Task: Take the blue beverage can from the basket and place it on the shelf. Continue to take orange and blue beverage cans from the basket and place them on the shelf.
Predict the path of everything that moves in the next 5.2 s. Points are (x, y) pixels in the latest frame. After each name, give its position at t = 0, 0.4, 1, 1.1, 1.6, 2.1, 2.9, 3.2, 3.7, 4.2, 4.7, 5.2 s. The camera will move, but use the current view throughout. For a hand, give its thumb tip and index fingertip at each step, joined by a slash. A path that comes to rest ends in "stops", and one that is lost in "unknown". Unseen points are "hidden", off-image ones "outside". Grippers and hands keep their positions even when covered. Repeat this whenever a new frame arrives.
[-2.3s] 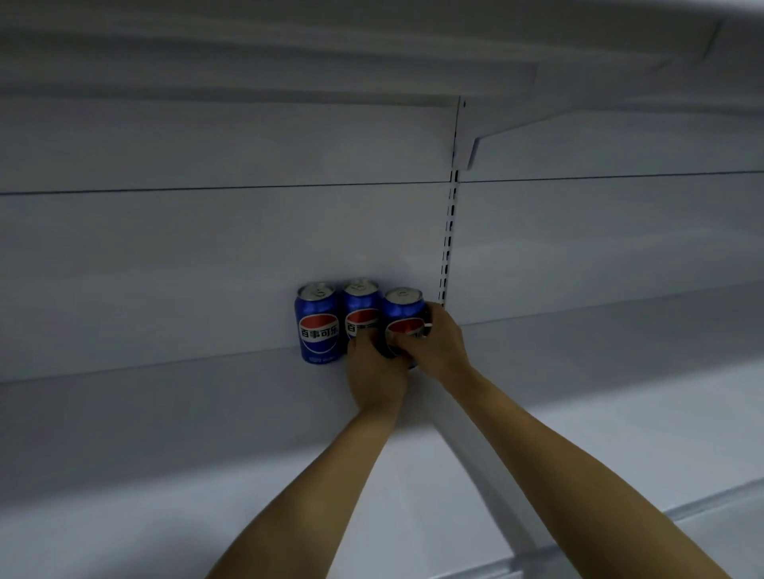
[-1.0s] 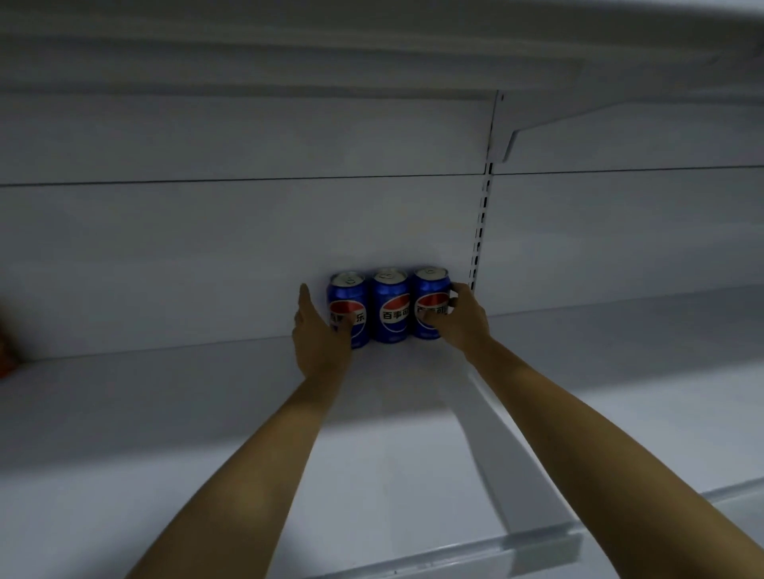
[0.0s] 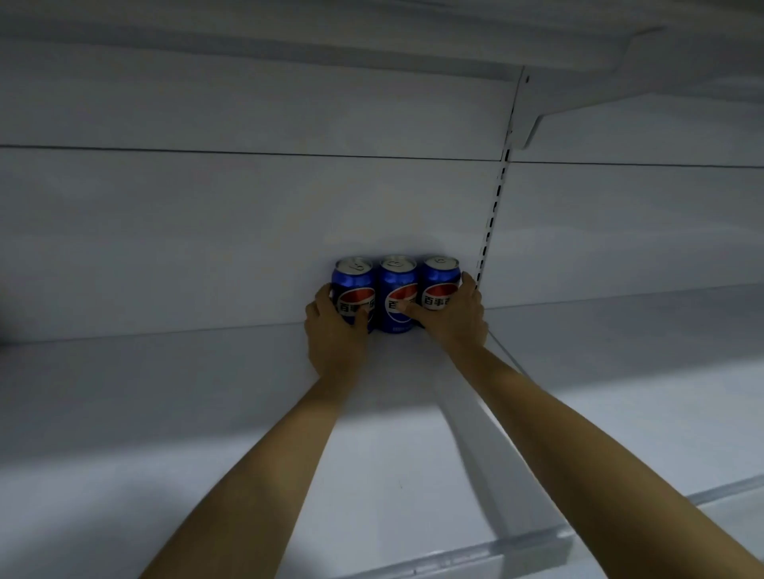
left hand: (362, 308)/(325, 283) (321, 372)/(306, 307) unknown
right hand: (397, 305)/(458, 274) (390, 408)/(413, 314) unknown

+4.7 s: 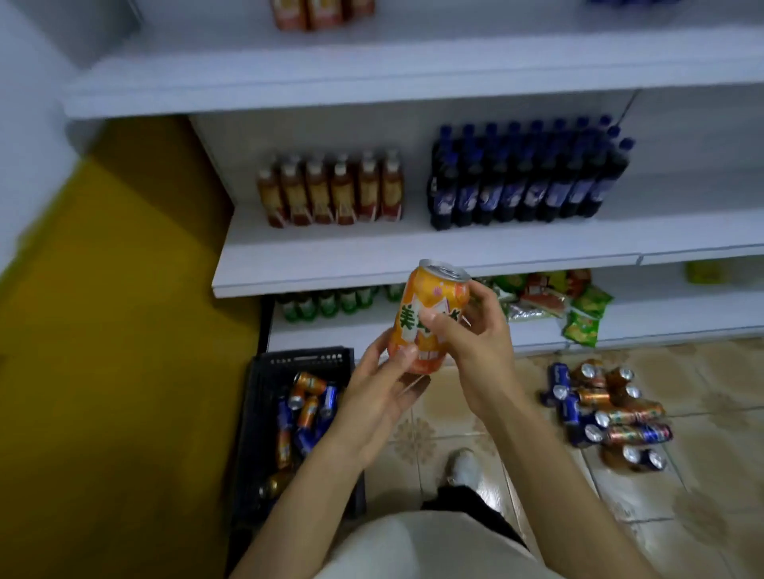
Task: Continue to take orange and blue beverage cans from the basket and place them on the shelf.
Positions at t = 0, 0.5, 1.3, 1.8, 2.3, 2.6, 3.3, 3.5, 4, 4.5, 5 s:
orange Mirinda can: (429, 318) (560, 108) outside outside outside stops
left hand: (418, 351)/(417, 330) (490, 140)/(517, 157) outside (349, 14)/outside (344, 17)/outside (336, 25)/outside (318, 190)/(290, 151) (320, 315)/(286, 293) (267, 516)/(233, 486) (278, 535)/(254, 516) (290, 486)/(285, 470)
right hand: (421, 314)/(448, 282) (546, 119)/(568, 53) outside outside (356, 17)/outside (353, 12)/outside (386, 154)/(363, 107) (393, 274)/(361, 230) (359, 481)/(343, 424) (327, 506)/(341, 495) (315, 471)/(318, 477)

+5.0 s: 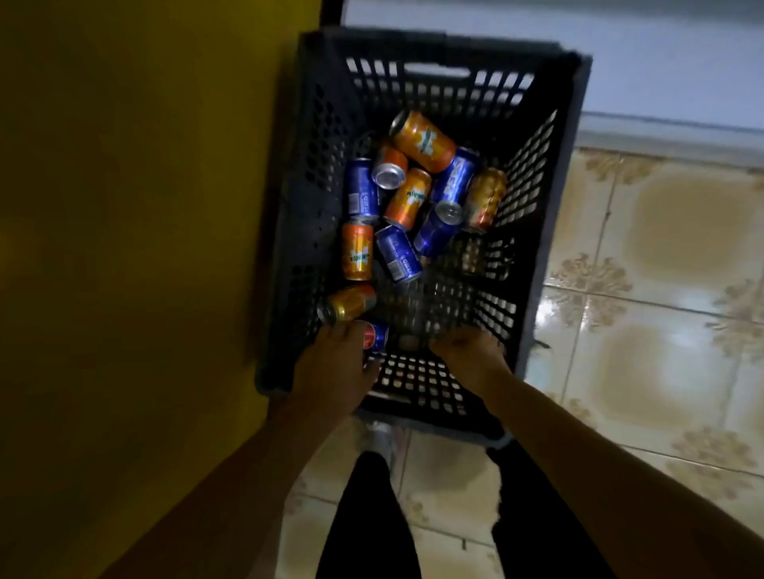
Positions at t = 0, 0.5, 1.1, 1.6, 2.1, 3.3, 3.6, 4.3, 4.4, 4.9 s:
orange Mirinda can: (349, 303) (359, 298) (531, 427) hidden hidden hidden hidden hidden hidden hidden
left hand: (378, 357)/(368, 317) (356, 323)/(358, 281) (497, 408)/(564, 446) unknown
right hand: (430, 339)/(432, 345) (373, 302)/(373, 306) (628, 285)/(517, 342) unknown

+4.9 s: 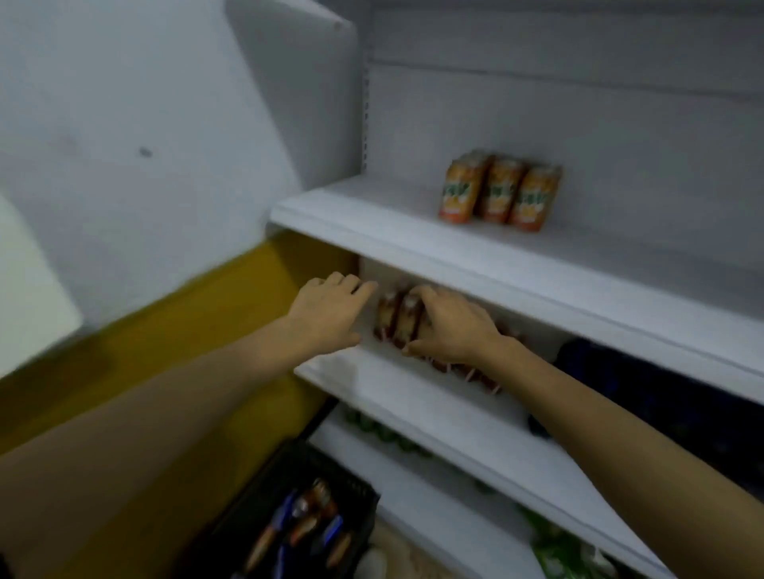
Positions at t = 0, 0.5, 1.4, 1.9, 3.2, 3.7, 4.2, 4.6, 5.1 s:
blue Pepsi can: hidden hidden (240, 578) outside outside outside outside outside hidden
left hand: (370, 331)/(376, 274) outside outside/(231, 578) outside outside outside outside outside (560, 278)/(540, 210)
right hand: (401, 349)/(414, 295) outside outside outside outside outside outside outside (621, 258)/(606, 198)

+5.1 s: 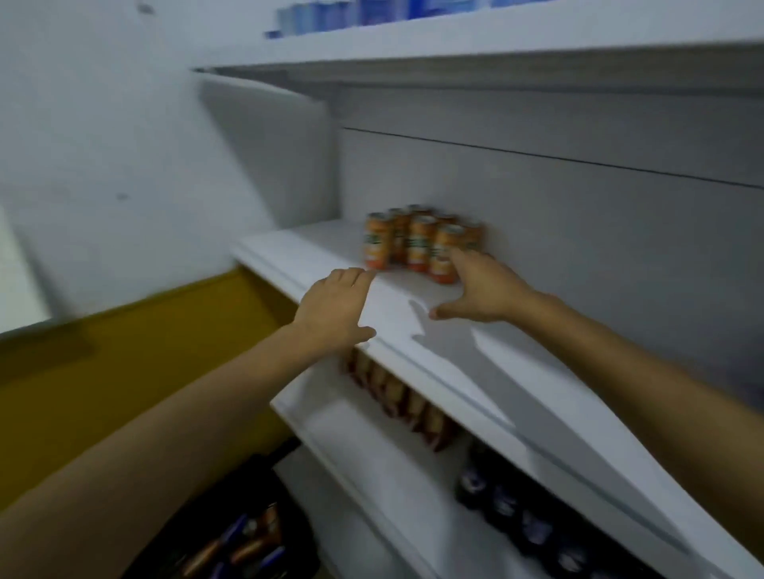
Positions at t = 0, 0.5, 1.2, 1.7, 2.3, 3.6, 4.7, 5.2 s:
blue Pepsi can: outside outside outside (216, 576) (166, 561) (84, 370) outside outside
left hand: (380, 327)/(373, 265) (30, 520)/(38, 444) (138, 566)/(131, 562) outside (161, 560)/(155, 574) (112, 421)/(124, 361) outside outside
right hand: (427, 315)/(439, 259) (116, 516)/(154, 459) outside outside (184, 558)/(176, 571) (100, 348)/(153, 336) outside outside

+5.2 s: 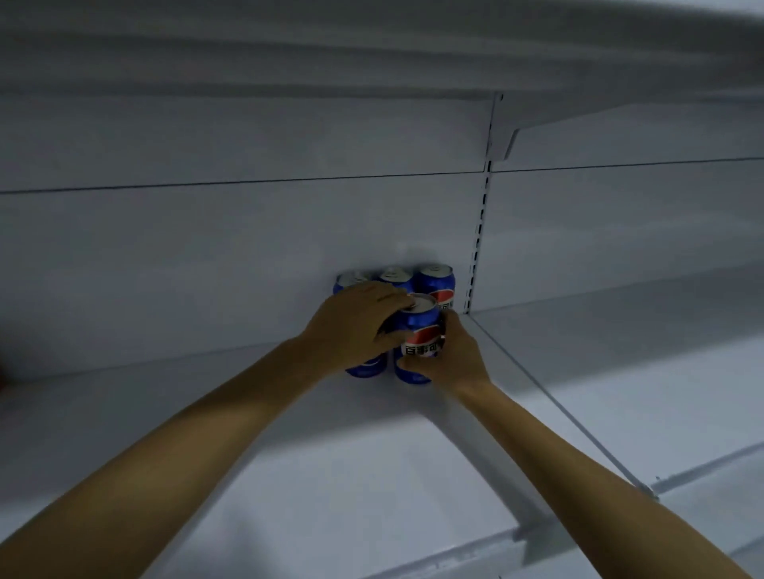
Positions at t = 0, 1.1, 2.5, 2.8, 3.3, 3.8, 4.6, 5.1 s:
left hand: (414, 330)/(409, 294) outside/(212, 448) unknown
right hand: (400, 363)/(423, 316) outside/(341, 430) unknown

